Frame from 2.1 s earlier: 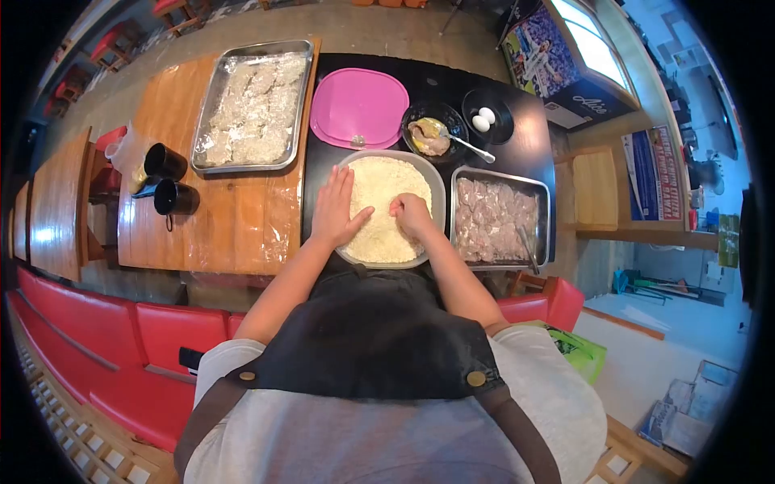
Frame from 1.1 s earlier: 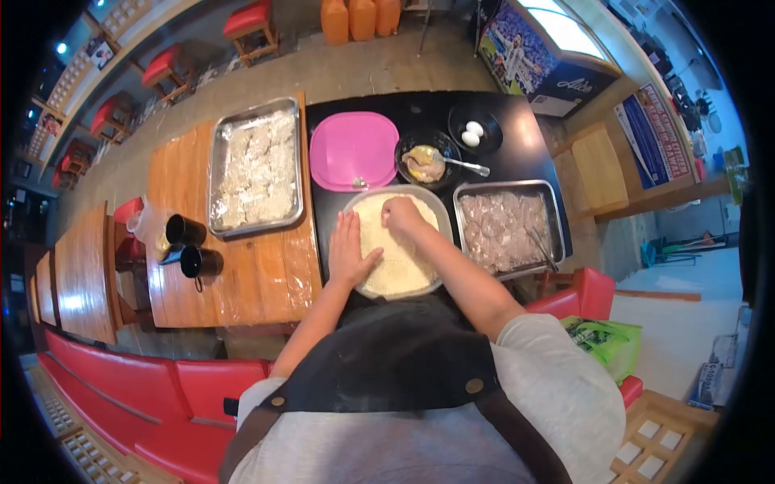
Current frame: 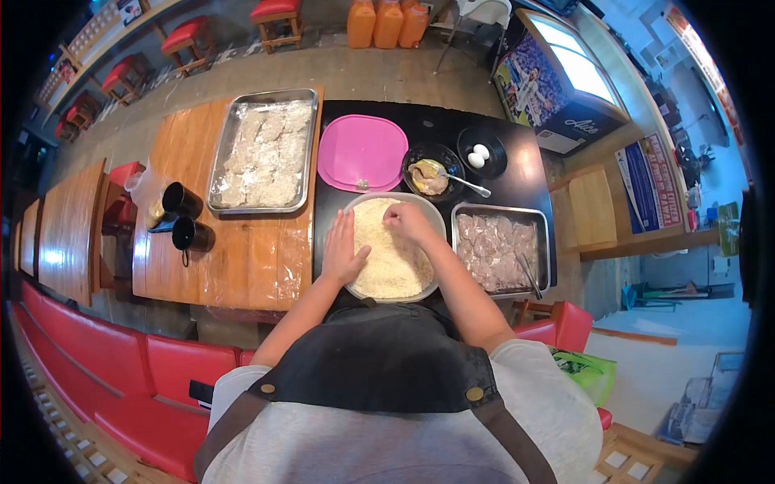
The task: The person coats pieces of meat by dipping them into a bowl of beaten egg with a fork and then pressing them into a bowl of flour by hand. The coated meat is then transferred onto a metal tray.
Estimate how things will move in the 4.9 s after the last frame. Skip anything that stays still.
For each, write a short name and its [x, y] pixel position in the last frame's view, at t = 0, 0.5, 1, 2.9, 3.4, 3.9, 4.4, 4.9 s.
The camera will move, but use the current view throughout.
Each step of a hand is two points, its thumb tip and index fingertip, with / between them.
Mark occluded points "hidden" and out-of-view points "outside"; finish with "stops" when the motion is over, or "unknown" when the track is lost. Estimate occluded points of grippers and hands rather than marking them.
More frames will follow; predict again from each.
right hand: [386, 224]/[384, 219] [374, 233]/[375, 236] [387, 257]/[386, 257] unknown

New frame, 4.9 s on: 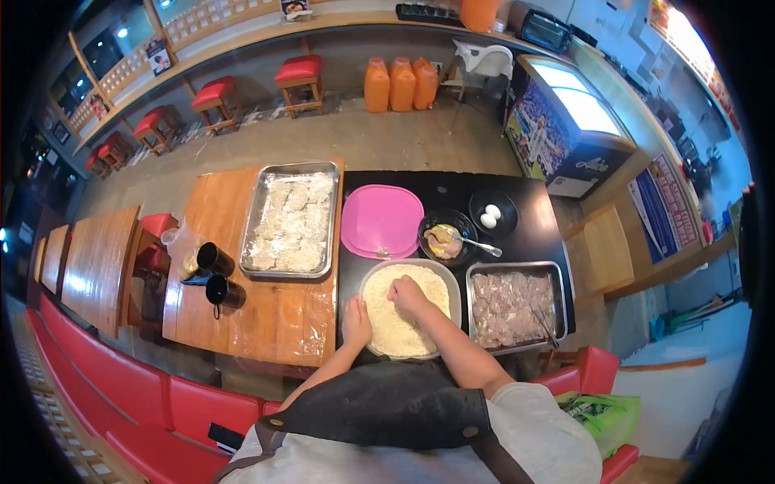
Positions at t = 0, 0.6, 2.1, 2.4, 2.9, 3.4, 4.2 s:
right hand: [391, 292]/[394, 293] [402, 290]/[413, 283] [399, 298]/[406, 272] [420, 324]/[426, 289] [396, 290]/[397, 281] [392, 307]/[393, 306] [397, 299]/[399, 293]

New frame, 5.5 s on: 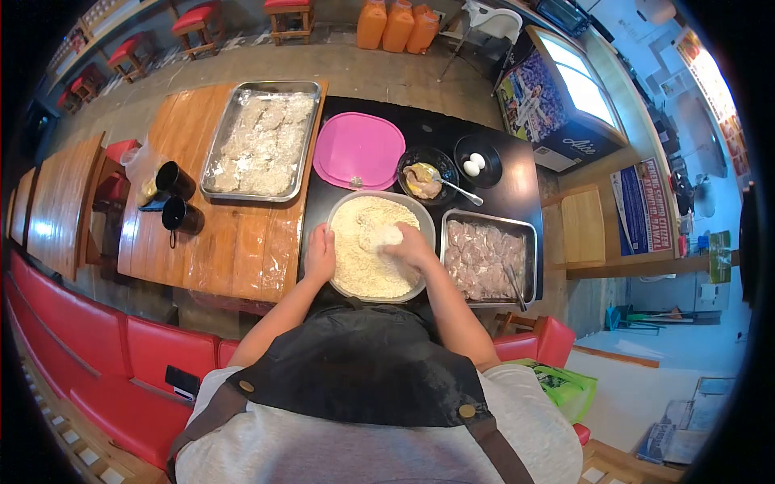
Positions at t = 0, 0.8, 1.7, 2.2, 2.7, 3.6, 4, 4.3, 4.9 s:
breaded meat piece: [383, 236] [370, 235] hidden hidden hidden [386, 229] [389, 235] [357, 196] [244, 167]
right hand: [380, 250]/[390, 226] [383, 215]/[388, 225] [357, 213]/[358, 216] [357, 229]/[356, 229] [379, 243]/[379, 243] [389, 232]/[393, 223] [396, 236]/[402, 226] [361, 199]/[365, 188] [239, 172]/[245, 166]

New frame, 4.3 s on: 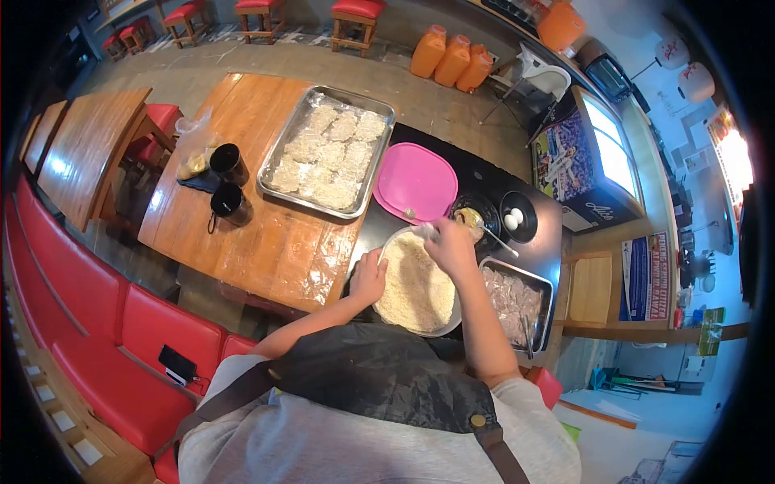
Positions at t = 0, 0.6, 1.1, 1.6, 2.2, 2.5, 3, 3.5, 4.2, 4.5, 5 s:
breaded meat piece: [425, 232] [307, 172] [301, 174] [303, 175] [310, 179] [310, 179] [309, 182] [308, 181] [315, 181] stops
right hand: [430, 237]/[435, 227] [301, 176]/[308, 171] [299, 175]/[295, 169] [305, 173]/[300, 162] [337, 199]/[335, 186] [341, 186]/[333, 178] [320, 181]/[313, 169] [312, 190]/[308, 170] [323, 146]/[326, 139] [433, 225]/[437, 228] [460, 274]/[461, 262]

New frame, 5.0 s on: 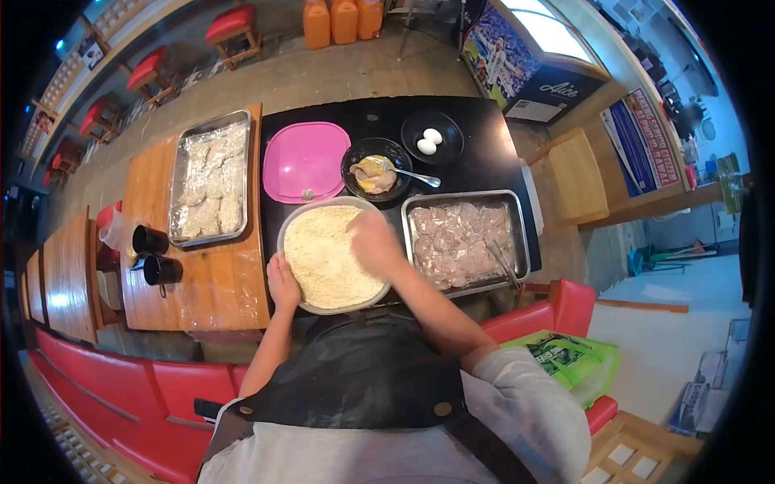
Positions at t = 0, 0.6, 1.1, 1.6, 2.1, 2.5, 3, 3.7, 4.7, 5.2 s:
metal fork: [411, 174] [399, 162] [394, 166] [392, 166] [392, 165] [387, 173] [393, 154] [411, 151] [408, 159] [405, 159]
right hand: [358, 238]/[353, 225] [404, 161]/[404, 158] [401, 166]/[401, 161] [401, 166]/[400, 162] [403, 164]/[403, 159] [391, 172]/[386, 164] [402, 148]/[401, 146] [424, 142]/[422, 143] [433, 148]/[429, 150] [418, 146]/[416, 150]

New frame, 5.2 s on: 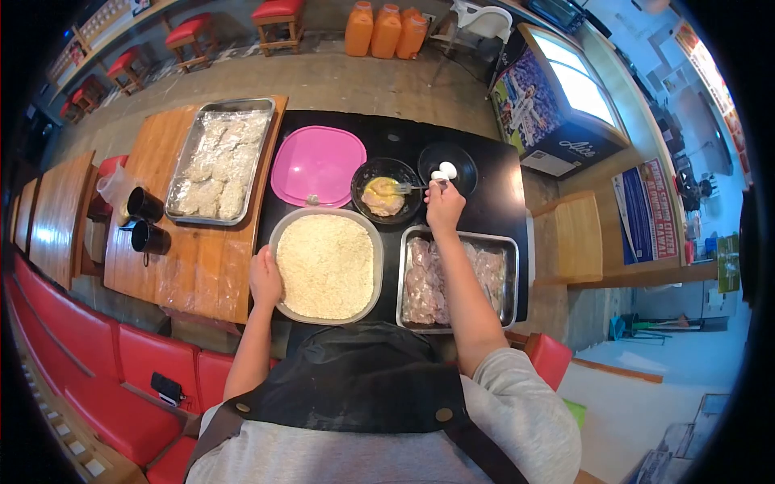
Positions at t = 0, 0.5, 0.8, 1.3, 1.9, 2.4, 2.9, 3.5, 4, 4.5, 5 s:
metal fork: [419, 188] [424, 184] [417, 188] [411, 186] [418, 177] [429, 191] [412, 204] [423, 200] [416, 197] [412, 205] [413, 207]
right hand: [434, 178]/[431, 181] [441, 175]/[438, 178] [426, 176]/[425, 180] [421, 170]/[419, 172] [429, 172]/[425, 173] [442, 182]/[443, 181] [438, 199]/[435, 198] [440, 193]/[436, 196] [440, 195]/[436, 195] [434, 199]/[431, 199] [438, 209]/[435, 208]

